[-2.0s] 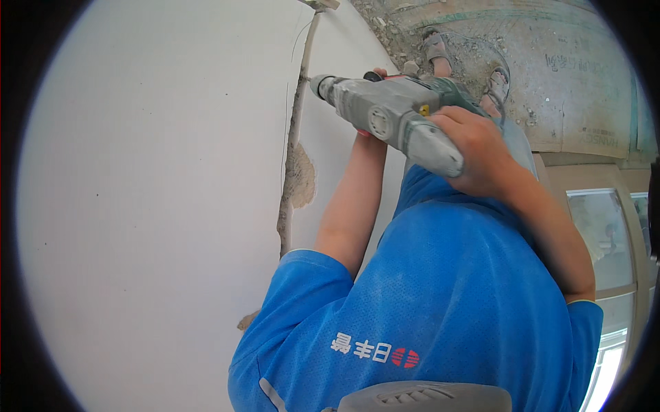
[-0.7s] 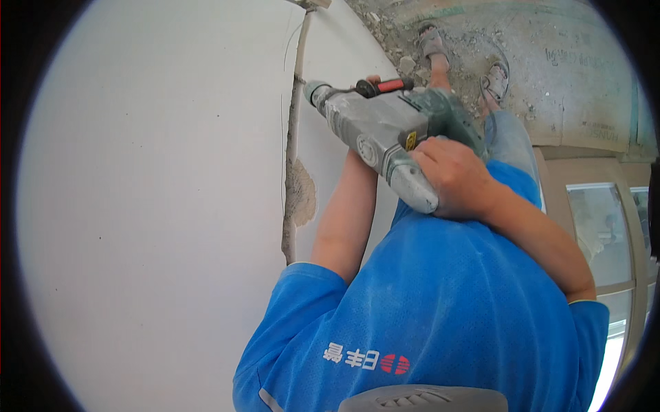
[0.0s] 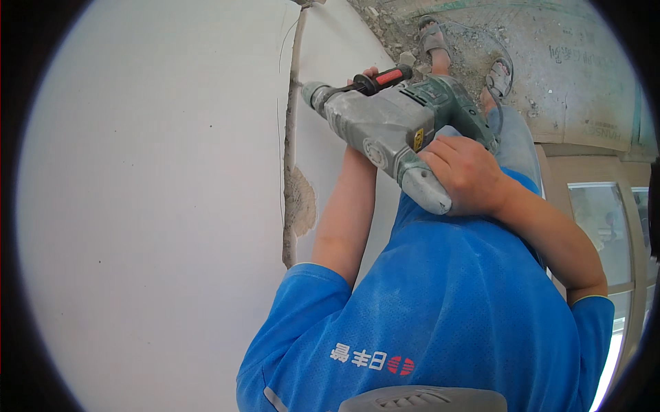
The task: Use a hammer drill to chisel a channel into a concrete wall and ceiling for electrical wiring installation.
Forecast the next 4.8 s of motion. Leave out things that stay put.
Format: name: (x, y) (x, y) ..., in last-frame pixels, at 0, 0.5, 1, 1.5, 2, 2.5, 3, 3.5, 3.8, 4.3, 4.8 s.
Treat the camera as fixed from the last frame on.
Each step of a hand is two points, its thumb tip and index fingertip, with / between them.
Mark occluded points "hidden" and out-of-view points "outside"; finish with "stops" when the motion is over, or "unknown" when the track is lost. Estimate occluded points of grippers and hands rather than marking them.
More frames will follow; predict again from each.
gray and green hammer drill: (396, 124) (403, 121) (402, 123) (397, 124) (382, 117) (385, 99) (383, 89) (388, 94) (389, 92) (408, 94) (404, 95)
left hand: (337, 85)/(361, 71) (344, 86)/(369, 75) (349, 85)/(374, 77) (348, 86)/(371, 79) (343, 82)/(358, 77) (339, 72)/(362, 58) (336, 64)/(363, 53) (341, 67)/(367, 57) (354, 67)/(373, 62) (351, 66)/(373, 54) (348, 64)/(371, 56)
right hand: (432, 179)/(426, 159) (441, 175)/(434, 154) (440, 176)/(436, 156) (434, 177)/(429, 157) (419, 174)/(410, 152) (424, 159)/(416, 138) (429, 151)/(412, 126) (425, 153)/(415, 126) (429, 145)/(419, 116) (454, 145)/(443, 117) (444, 146)/(435, 123)

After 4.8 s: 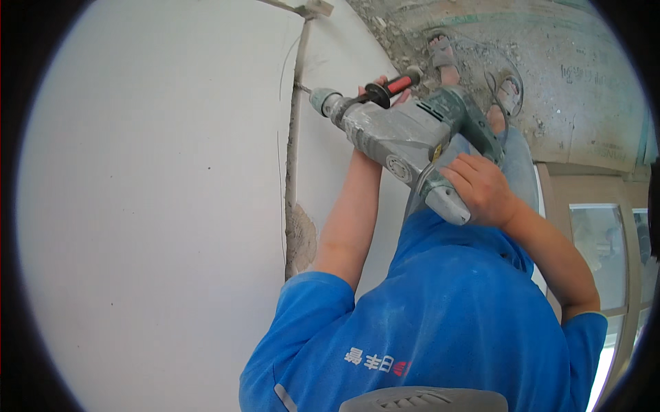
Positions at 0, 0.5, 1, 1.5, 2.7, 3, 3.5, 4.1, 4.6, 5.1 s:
gray and green hammer drill: (411, 133) (402, 126) (396, 127) (389, 115) (395, 128) (391, 126) (398, 134) (389, 126) (403, 118) (398, 111)
left hand: (352, 92)/(377, 82) (348, 86)/(377, 77) (348, 87)/(375, 79) (351, 81)/(371, 70) (346, 84)/(371, 75) (350, 83)/(374, 77) (349, 85)/(375, 75) (345, 85)/(371, 74) (354, 83)/(375, 75) (346, 73)/(368, 65)
right hand: (450, 194)/(443, 172) (441, 191)/(434, 169) (431, 193)/(425, 171) (434, 183)/(422, 155) (424, 194)/(416, 166) (424, 195)/(415, 164) (426, 195)/(420, 170) (413, 191)/(408, 164) (427, 181)/(423, 156) (434, 170)/(427, 143)

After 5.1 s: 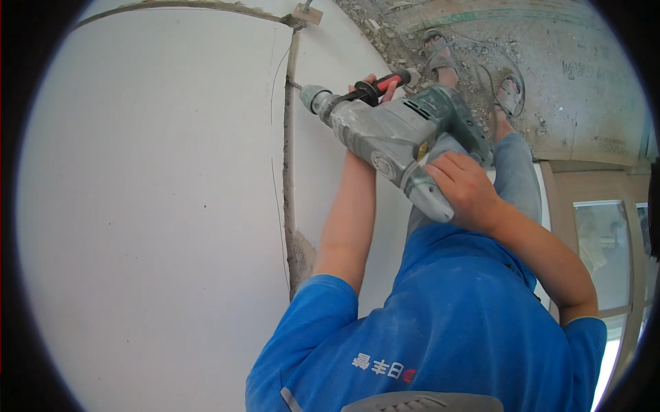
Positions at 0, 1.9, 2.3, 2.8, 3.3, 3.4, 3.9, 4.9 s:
gray and green hammer drill: (398, 131) (392, 122) (395, 124) (390, 112) (385, 107) (389, 115) (376, 94) (387, 94)
left hand: (343, 89)/(366, 78) (345, 86)/(361, 72) (343, 81)/(361, 69) (341, 80)/(363, 68) (344, 78)/(369, 65) (348, 85)/(372, 70) (345, 65)/(362, 55) (350, 68)/(363, 61)
right hand: (436, 195)/(428, 170) (428, 184)/(418, 160) (429, 179)/(420, 157) (428, 175)/(416, 149) (425, 183)/(418, 158) (431, 188)/(424, 163) (419, 158)/(401, 129) (426, 155)/(411, 129)

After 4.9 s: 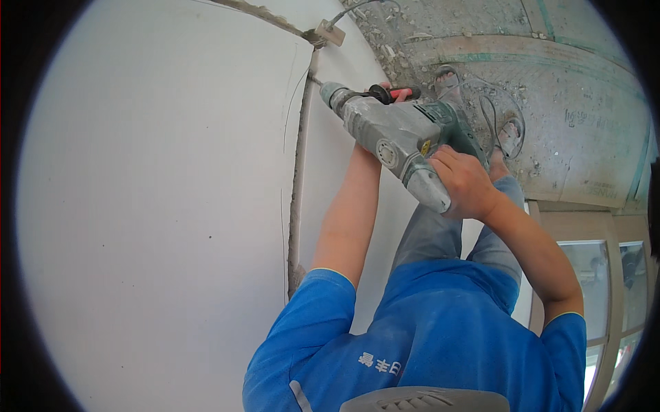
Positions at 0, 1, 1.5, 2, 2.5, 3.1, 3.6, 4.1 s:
gray and green hammer drill: (405, 129) (402, 133) (415, 138) (421, 133) (418, 140) (414, 146) (404, 131) (399, 122)
left hand: (370, 96)/(384, 90) (365, 92)/(384, 88) (370, 94)/(391, 86) (366, 90)/(385, 80) (361, 90)/(380, 84) (362, 95)/(380, 90) (359, 86)/(377, 81) (359, 81)/(380, 77)
right hand: (437, 196)/(429, 169) (431, 198)/(425, 171) (449, 204)/(441, 169) (460, 193)/(450, 168) (455, 193)/(447, 174) (454, 202)/(447, 180) (438, 183)/(430, 164) (433, 182)/(425, 159)

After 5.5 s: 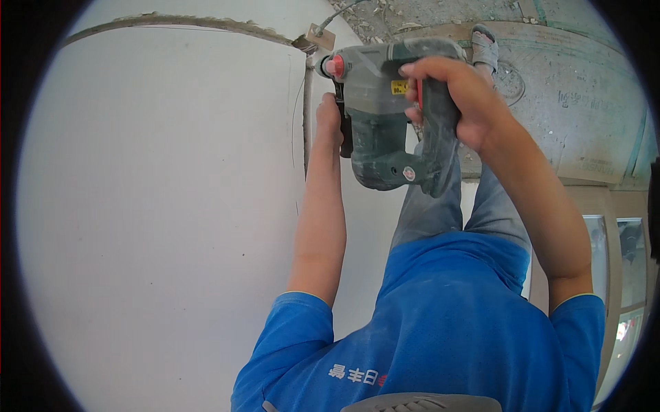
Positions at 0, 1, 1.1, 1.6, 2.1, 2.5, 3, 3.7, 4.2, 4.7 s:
gray and green hammer drill: (382, 98) (379, 114) (375, 112) (388, 116) (404, 109) (419, 95) (426, 60) (411, 27) (415, 25) (403, 12)
left hand: (332, 94)/(346, 98) (328, 98)/(342, 105) (327, 97)/(342, 101) (334, 103)/(346, 112) (352, 94)/(368, 95) (363, 76)/(380, 71) (363, 55)/(383, 53) (363, 61)/(380, 50) (366, 61)/(388, 53) (365, 58)/(381, 50)
right hand: (412, 71)/(407, 74) (417, 120)/(408, 107) (414, 120)/(406, 106) (431, 126)/(420, 112) (447, 128)/(434, 108) (467, 136)/(456, 110) (499, 88)/(471, 58) outside outside outside

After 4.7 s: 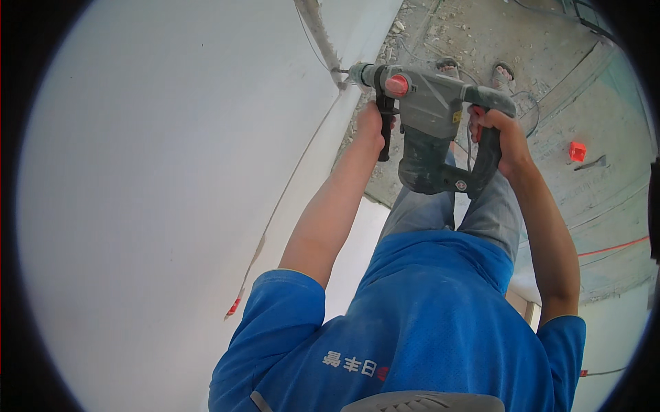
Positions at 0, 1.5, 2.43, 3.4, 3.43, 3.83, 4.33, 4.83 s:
gray and green hammer drill: (430, 115) (419, 83) (426, 87) (415, 94) (414, 88) (418, 81) (397, 85) (393, 89)
left hand: (373, 102)/(387, 106) (365, 88)/(378, 90) (368, 92)/(383, 101) (367, 101)/(379, 97) (366, 101)/(378, 96) (365, 100)/(378, 97) (357, 103)/(370, 96) (354, 103)/(364, 100)
right hand: (482, 118)/(472, 111) (457, 44)/(450, 51) (481, 67)/(464, 68) (457, 65)/(450, 70) (455, 65)/(449, 70) (454, 53)/(443, 58) (418, 49)/(419, 58) (419, 58)/(419, 66)

